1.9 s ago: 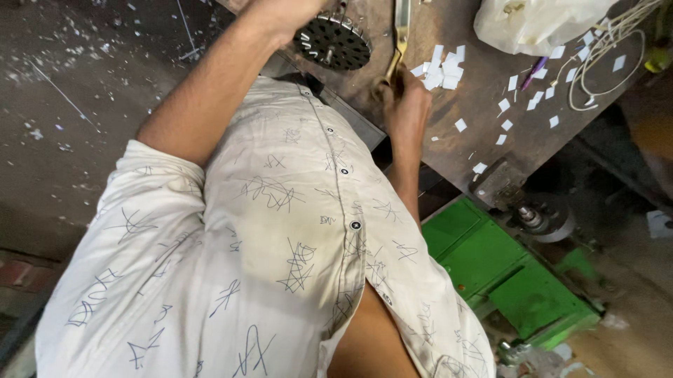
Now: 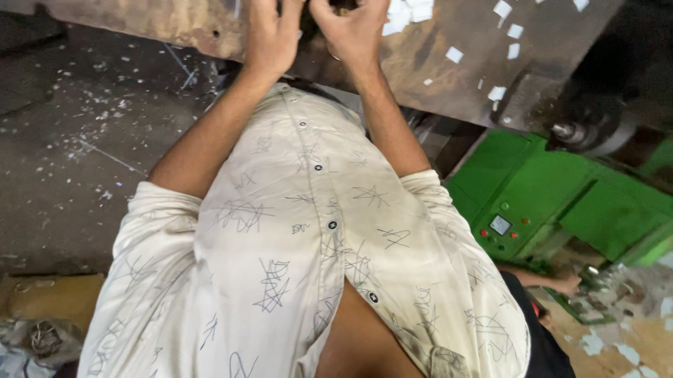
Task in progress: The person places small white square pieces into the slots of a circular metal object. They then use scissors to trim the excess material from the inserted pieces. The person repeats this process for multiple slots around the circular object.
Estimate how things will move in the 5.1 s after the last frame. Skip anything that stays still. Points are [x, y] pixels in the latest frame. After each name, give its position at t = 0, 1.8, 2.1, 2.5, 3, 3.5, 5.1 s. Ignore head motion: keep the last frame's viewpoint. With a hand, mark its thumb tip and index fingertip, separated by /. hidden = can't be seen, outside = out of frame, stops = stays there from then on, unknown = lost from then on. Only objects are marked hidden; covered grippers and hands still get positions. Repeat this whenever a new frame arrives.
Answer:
brass-handled scissors: hidden [327, 36] [327, 36] [327, 36] [327, 36] outside [326, 55]
round slotted metal stator: [306, 15] hidden hidden hidden [288, 20] stops

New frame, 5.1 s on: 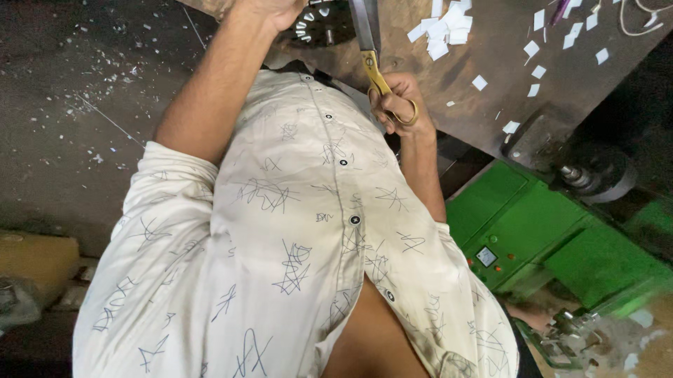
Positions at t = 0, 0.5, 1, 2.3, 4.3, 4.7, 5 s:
brass-handled scissors: [369, 59] [372, 63] [407, 24] hidden [422, 27] stops
round slotted metal stator: [324, 23] [324, 23] [324, 23] [344, 8] hidden [344, 1] [335, 19]
small white square piece: hidden hidden [356, 2] outside hidden hidden hidden
small white square piece: hidden hidden hidden hidden hidden [419, 25] outside
right hand: [387, 96]/[376, 103] [381, 99]/[382, 107] [392, 63]/[400, 48] outside/[377, 1] [439, 53]/[452, 45] [425, 42]/[428, 36] [374, 3]/outside

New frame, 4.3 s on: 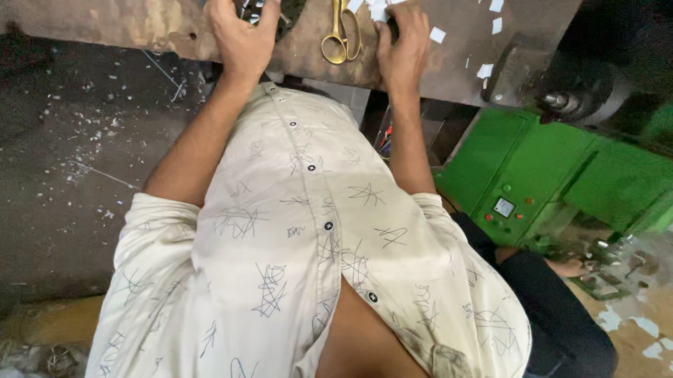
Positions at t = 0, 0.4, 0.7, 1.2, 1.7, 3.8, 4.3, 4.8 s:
brass-handled scissors: [339, 17] [339, 17] [339, 17] outside [350, 13] [315, 57] [316, 60] [343, 21]
round slotted metal stator: hidden [266, 2] [258, 24] stops
small white square piece: hidden [350, 2] outside outside outside hidden hidden outside
right hand: [382, 23]/[392, 11] [361, 17]/[362, 10] outside [340, 36]/[338, 0] [381, 50]/[361, 64] [365, 78]/[339, 93] [339, 93]/[338, 97] [341, 58]/[351, 62]

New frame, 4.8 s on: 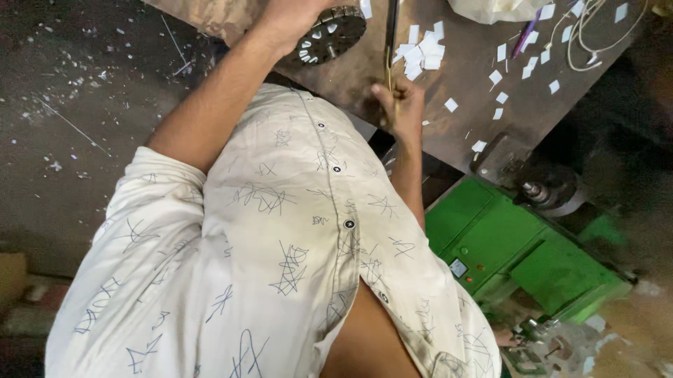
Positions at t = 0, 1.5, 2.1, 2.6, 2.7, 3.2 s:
brass-handled scissors: [389, 59] [420, 62] stops
round slotted metal stator: [331, 36] [342, 42] [355, 40] [355, 35] [353, 34] [340, 31]
small white square piece: [365, 7] [342, 22] [345, 25] hidden hidden hidden
left hand: [353, 4]/[352, 4] [332, 18]/[329, 6] [325, 22]/outside [332, 25]/outside [329, 23]/outside [333, 19]/[317, 3]
right hand: [373, 89]/[379, 95] [348, 24]/[351, 30] [345, 30]/[357, 16] [414, 79]/[423, 71] [410, 82]/[422, 74] [413, 72]/[419, 63]

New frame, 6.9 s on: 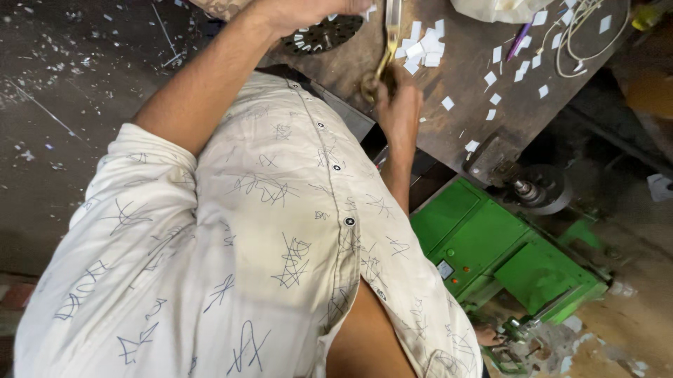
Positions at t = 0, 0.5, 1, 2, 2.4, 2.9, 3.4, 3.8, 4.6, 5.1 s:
brass-handled scissors: [391, 44] [403, 31] stops
round slotted metal stator: [325, 29] [328, 31] [332, 33] [329, 26] [319, 24] [320, 21] [314, 17] [318, 16] [349, 23] [328, 23]
small white square piece: [369, 12] [373, 40] [352, 15] hidden hidden hidden hidden hidden hidden hidden
small white square piece: hidden hidden hidden hidden hidden hidden hidden [481, 78] [389, 62] [355, 18]
right hand: [376, 76]/[382, 65] [373, 41]/[381, 25] [352, 22]/[353, 21] [340, 25]/[347, 17] [407, 54]/[439, 43] [407, 85]/[417, 75] [413, 86]/[434, 69] [478, 85]/[488, 81] [393, 73]/[397, 66] [381, 74]/[394, 50]

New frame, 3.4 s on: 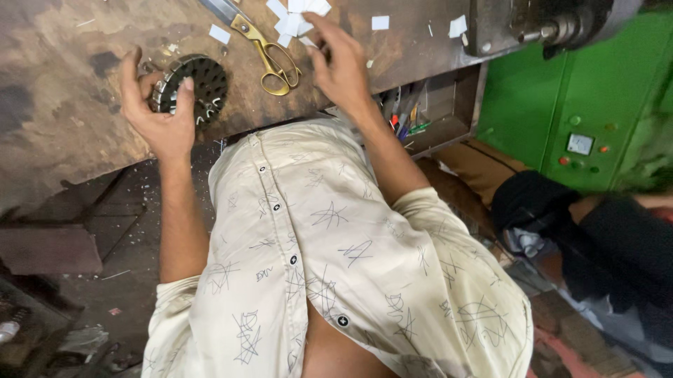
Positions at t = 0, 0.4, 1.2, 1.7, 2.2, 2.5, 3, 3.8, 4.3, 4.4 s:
brass-handled scissors: [245, 27] [245, 27] [245, 27] [245, 27] [253, 36] [269, 92] [258, 123] [255, 130] [258, 129] [260, 127]
round slotted metal stator: [192, 90] [198, 83] [190, 90] [174, 112] stops
small white square piece: hidden [313, 14] [256, 71] [195, 76] [174, 63] [138, 56] [148, 62] hidden hidden hidden
left hand: [185, 82]/[133, 49] [197, 76]/[154, 43] [201, 85]/[177, 58] [184, 69]/[182, 54] [163, 60]/[153, 61] [140, 58]/[126, 45] [137, 64]/[131, 51] [169, 76]/[166, 66] [175, 79]/[170, 68] [177, 80]/[172, 68]
right hand: [315, 46]/[313, 16] [318, 23]/[322, 8] [271, 72]/[263, 68] [278, 70]/[264, 44] [284, 66]/[295, 78] [323, 113]/[305, 127] [326, 128]/[302, 142] [311, 134]/[300, 145] [299, 144]/[305, 148] [300, 143]/[307, 147]

